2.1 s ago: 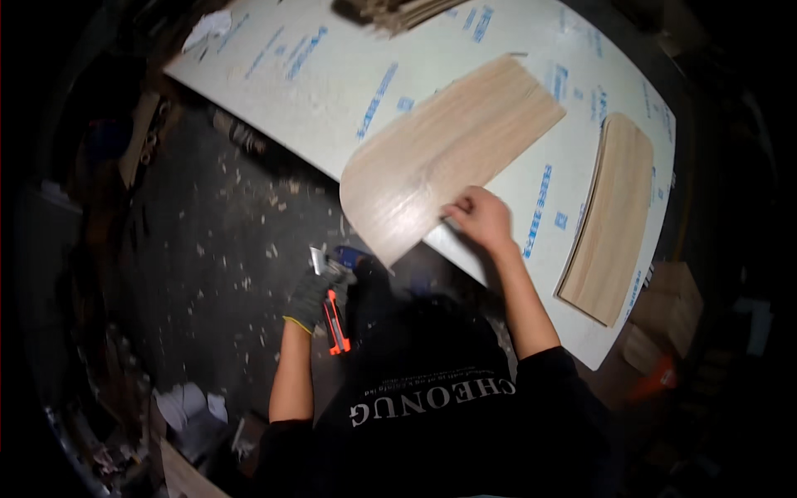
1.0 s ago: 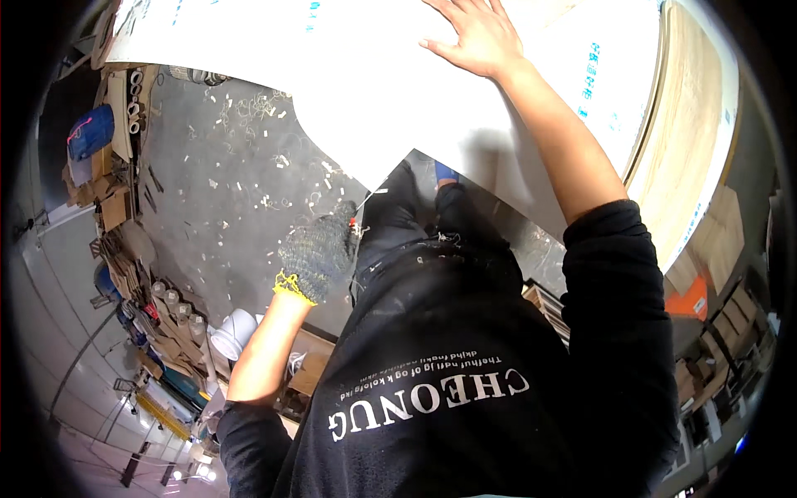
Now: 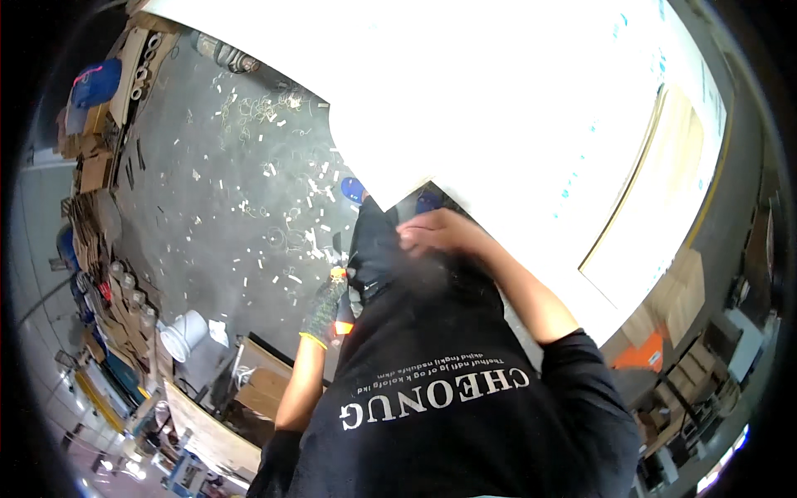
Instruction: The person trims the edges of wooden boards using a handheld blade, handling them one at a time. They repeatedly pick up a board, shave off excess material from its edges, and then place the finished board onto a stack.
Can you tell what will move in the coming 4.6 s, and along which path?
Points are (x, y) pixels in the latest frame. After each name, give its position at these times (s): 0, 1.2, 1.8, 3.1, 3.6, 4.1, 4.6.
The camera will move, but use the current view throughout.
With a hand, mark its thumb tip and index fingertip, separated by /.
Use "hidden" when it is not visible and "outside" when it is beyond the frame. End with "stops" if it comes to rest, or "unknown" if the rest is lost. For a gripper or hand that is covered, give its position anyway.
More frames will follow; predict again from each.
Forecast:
wooden board with one rounded corner: (430, 106) (416, 41) (405, 28) (417, 40) (420, 33) (417, 30) (429, 84)
orange utility knife: (340, 286) (271, 243) (252, 227) (263, 235) (258, 238) (253, 229) (262, 221)
left hand: (343, 278)/(348, 277) (279, 253)/(252, 237) (263, 244)/(231, 224) (274, 248)/(244, 230) (270, 251)/(238, 231) (261, 247)/(231, 224) (265, 231)/(268, 224)
right hand: (403, 234)/(402, 237) (272, 158)/(276, 134) (253, 143)/(269, 114) (279, 158)/(277, 136) (270, 154)/(273, 128) (267, 153)/(281, 127) (355, 181)/(329, 175)

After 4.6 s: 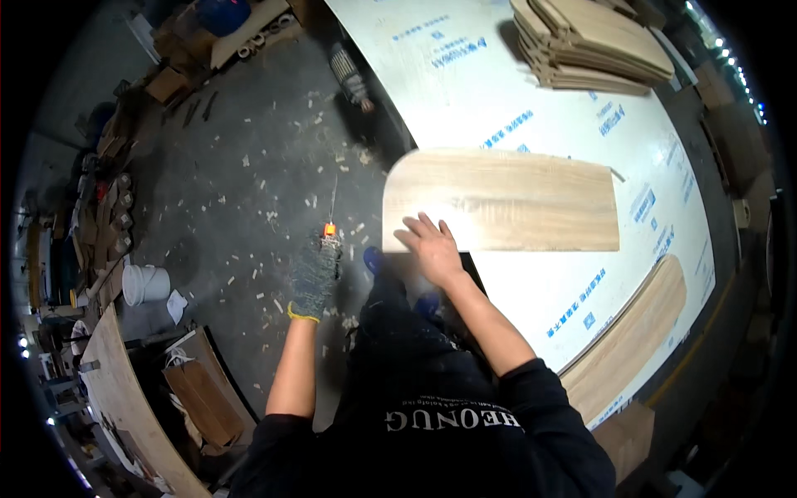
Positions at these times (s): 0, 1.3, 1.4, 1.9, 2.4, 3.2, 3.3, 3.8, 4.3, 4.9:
wooden board with one rounded corner: (501, 202) (482, 192) (483, 191) (483, 192) (476, 200) (482, 213) (472, 204) (466, 196) (459, 187) (469, 208)
orange utility knife: (329, 233) (357, 251) (357, 244) (365, 188) (350, 236) (369, 271) (365, 284) (360, 273) (366, 219) (409, 134)
left hand: (330, 241)/(329, 238) (354, 259)/(349, 235) (353, 252)/(347, 232) (358, 201)/(356, 189) (346, 244)/(344, 222) (366, 281)/(366, 254) (362, 290)/(360, 265) (360, 284)/(354, 256) (360, 226)/(362, 203) (406, 142)/(406, 129)
right hand: (416, 246)/(401, 230) (396, 211)/(382, 210) (395, 213)/(382, 212) (393, 221)/(377, 219) (402, 273)/(396, 268) (493, 219)/(538, 217) (482, 211)/(527, 202) unknown

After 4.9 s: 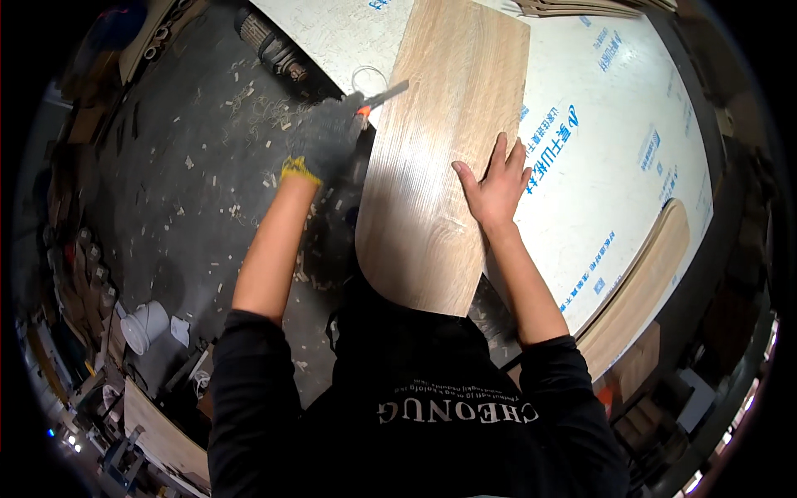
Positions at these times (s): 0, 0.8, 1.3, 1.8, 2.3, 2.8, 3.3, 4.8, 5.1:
wooden board with one rounded corner: (458, 185) (477, 214) (470, 219) (470, 233) (467, 237) (476, 234) (484, 182) (466, 207) (467, 205)
orange utility knife: (364, 112) (334, 215) (346, 206) (332, 252) (338, 259) (332, 222) (306, 174) (346, 129) (347, 105)
left hand: (362, 125)/(358, 106) (356, 222)/(342, 221) (348, 208)/(339, 193) (333, 269)/(324, 234) (336, 271)/(331, 257) (348, 232)/(342, 237) (314, 173)/(320, 175) (356, 131)/(340, 129) (351, 106)/(334, 104)

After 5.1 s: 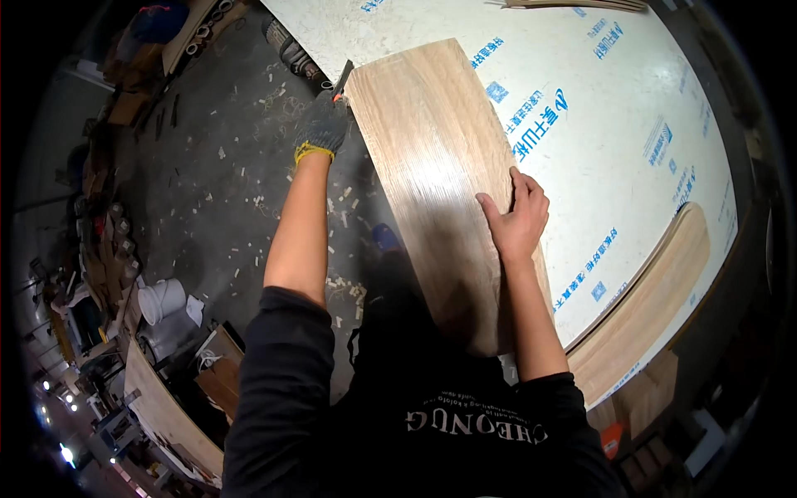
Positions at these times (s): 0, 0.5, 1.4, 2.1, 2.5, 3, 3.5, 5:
wooden board with one rounded corner: (446, 189) (449, 184) (450, 195) (456, 195) (452, 198) (436, 200) (452, 215) (504, 232)
orange utility knife: (337, 97) hidden hidden hidden (344, 233) (330, 209) (343, 282) hidden
left hand: (339, 97)/(328, 98) (338, 182)/(339, 167) (326, 101)/(328, 94) (351, 155)/(348, 154) (379, 213)/(380, 195) (350, 170)/(355, 147) (383, 242)/(392, 219) (388, 314)/(390, 297)
right hand: (480, 199)/(514, 172) (487, 206)/(519, 178) (494, 221)/(520, 198) (497, 216)/(521, 193) (493, 210)/(518, 187) (476, 215)/(502, 177) (478, 211)/(506, 174) (479, 288)/(500, 256)

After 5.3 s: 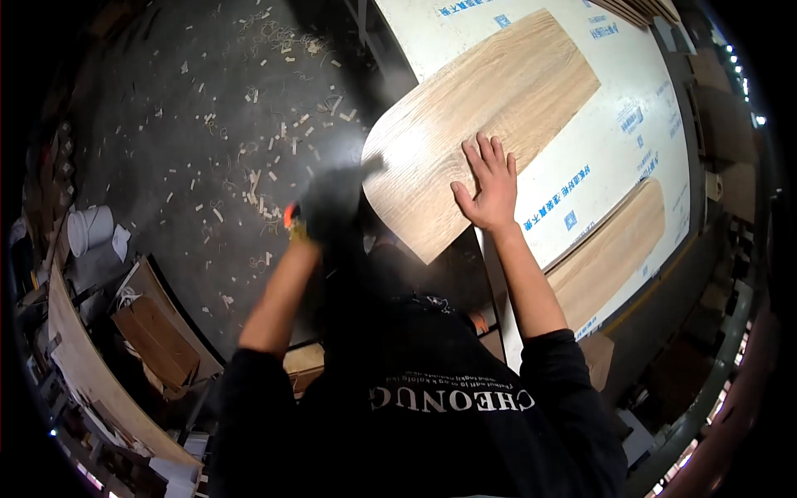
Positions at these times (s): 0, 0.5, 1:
wooden board with one rounded corner: (479, 131) (464, 97) (463, 93)
orange utility knife: (303, 209) (293, 168) hidden
left hand: (362, 191)/(369, 170) (346, 134)/(352, 119) (357, 178)/(355, 164)
right hand: (451, 186)/(463, 145) (446, 141)/(455, 102) (443, 133)/(453, 96)

